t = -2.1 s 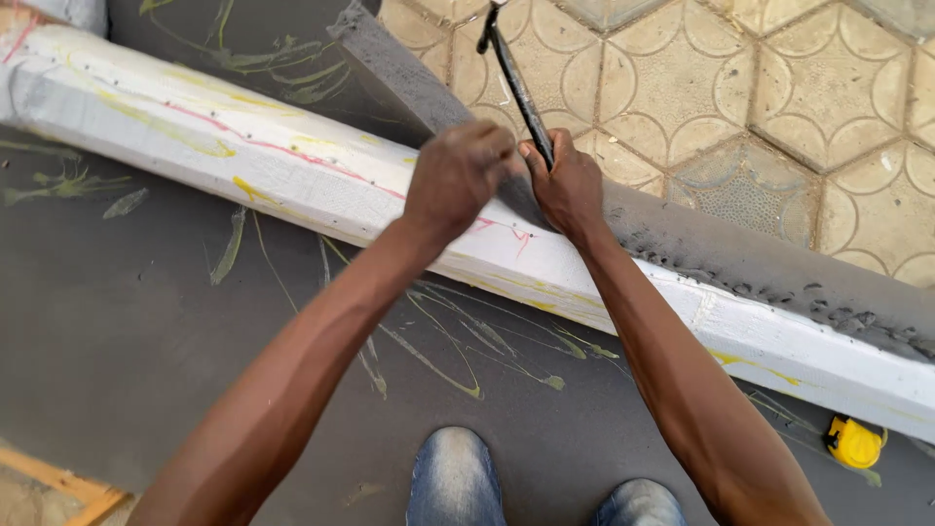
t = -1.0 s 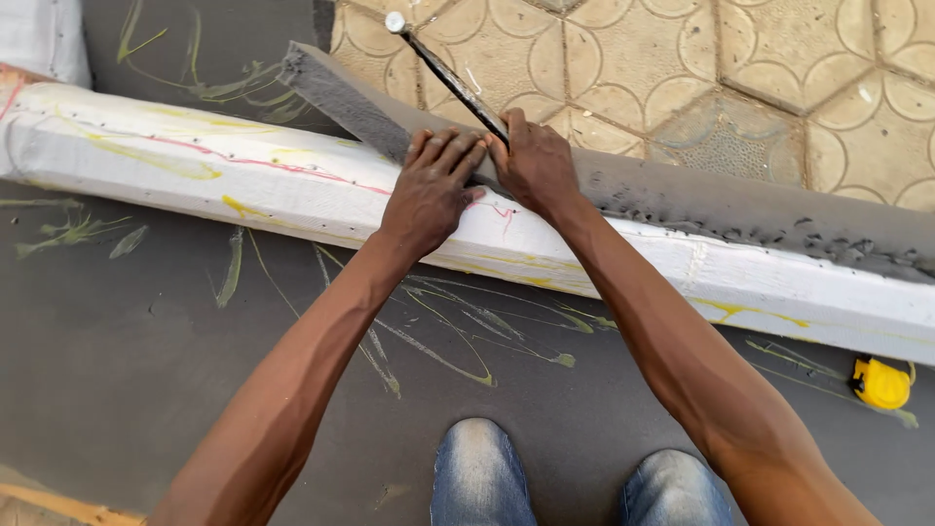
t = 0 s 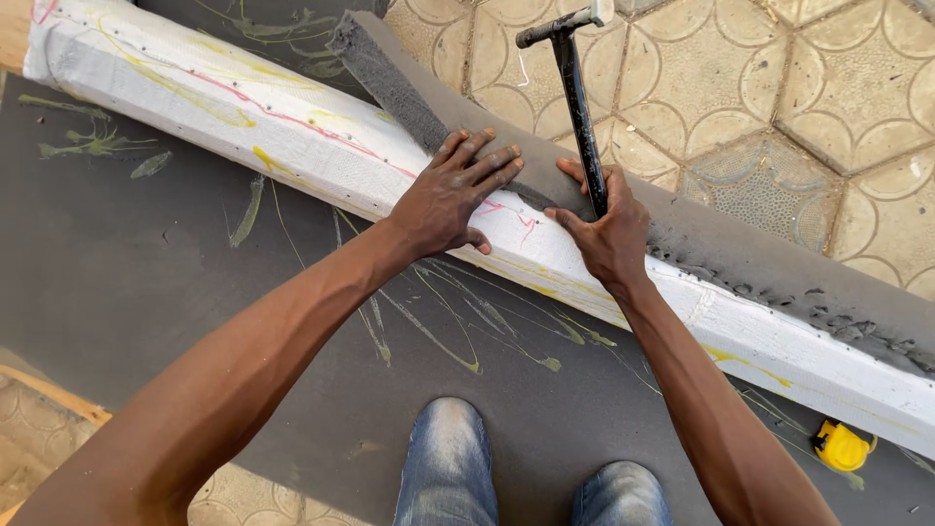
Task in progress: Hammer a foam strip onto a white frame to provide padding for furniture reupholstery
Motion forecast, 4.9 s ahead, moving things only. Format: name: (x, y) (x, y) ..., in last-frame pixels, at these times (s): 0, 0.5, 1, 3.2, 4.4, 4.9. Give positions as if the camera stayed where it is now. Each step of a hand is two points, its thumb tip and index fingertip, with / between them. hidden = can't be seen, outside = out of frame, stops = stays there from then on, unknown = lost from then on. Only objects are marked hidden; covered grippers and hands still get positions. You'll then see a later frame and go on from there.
black-handled hammer: (576, 99) (564, 121) (520, 88) (642, 243) (637, 247) (613, 237)
gray foam strip: (643, 216) (639, 217) (630, 212) (623, 208) (599, 188) (609, 195)
left hand: (488, 259)/(523, 163) (486, 258)/(527, 182) (484, 258)/(524, 186) (491, 255)/(511, 189) (486, 253)/(509, 185) (488, 254)/(499, 192)
right hand: (538, 204)/(588, 192) (543, 208)/(579, 208) (521, 138)/(544, 141) (699, 353)/(690, 285) (684, 337)/(657, 286) (648, 328)/(660, 271)

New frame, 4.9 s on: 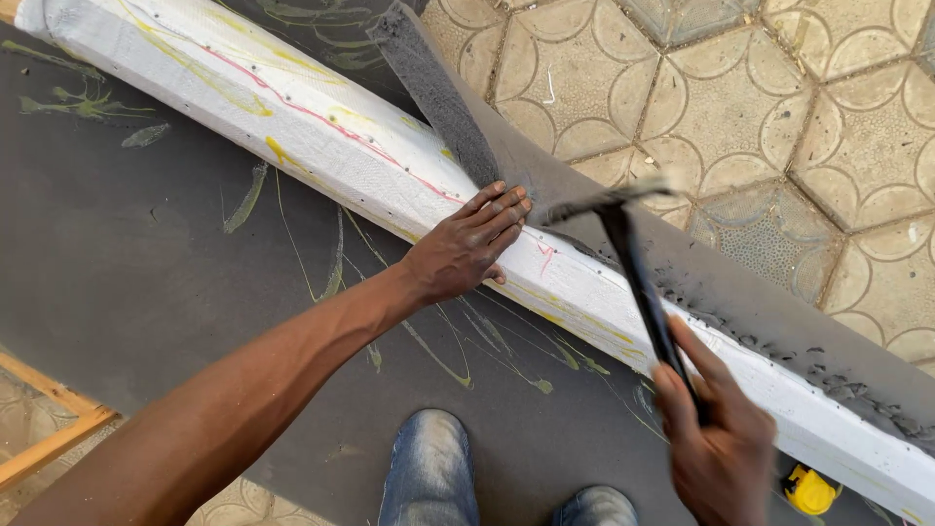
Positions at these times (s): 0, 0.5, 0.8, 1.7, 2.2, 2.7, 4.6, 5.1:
black-handled hammer: (640, 285) (577, 269) (587, 262) (526, 85) (575, 96) hidden (732, 370) (603, 289)
gray foam strip: (636, 238) (611, 235) (619, 232) (611, 233) (638, 248) (635, 247) (627, 241) (621, 234)
left hand: (503, 279)/(524, 221) (498, 283)/(519, 227) (498, 283)/(517, 229) (491, 293)/(535, 168) (501, 288)/(554, 189) (492, 284)/(567, 233) (491, 288)/(568, 224) (491, 289)/(553, 229)
right hand: (667, 384)/(684, 325) (612, 332)/(618, 295) (619, 340)/(629, 302) (530, 149)/(545, 141) (557, 148)/(556, 144) unknown

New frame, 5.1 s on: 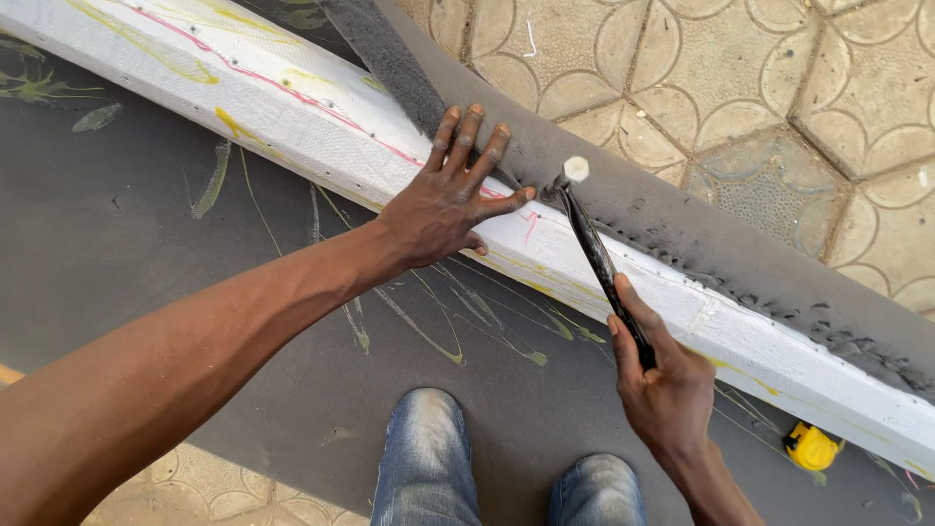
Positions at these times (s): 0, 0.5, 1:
black-handled hammer: (595, 254) (643, 262) (726, 341)
left hand: (477, 263)/(539, 192) (478, 259)/(536, 190) (480, 257)/(520, 182)
right hand: (622, 334)/(631, 292) (651, 355)/(665, 308) (743, 446)/(713, 416)

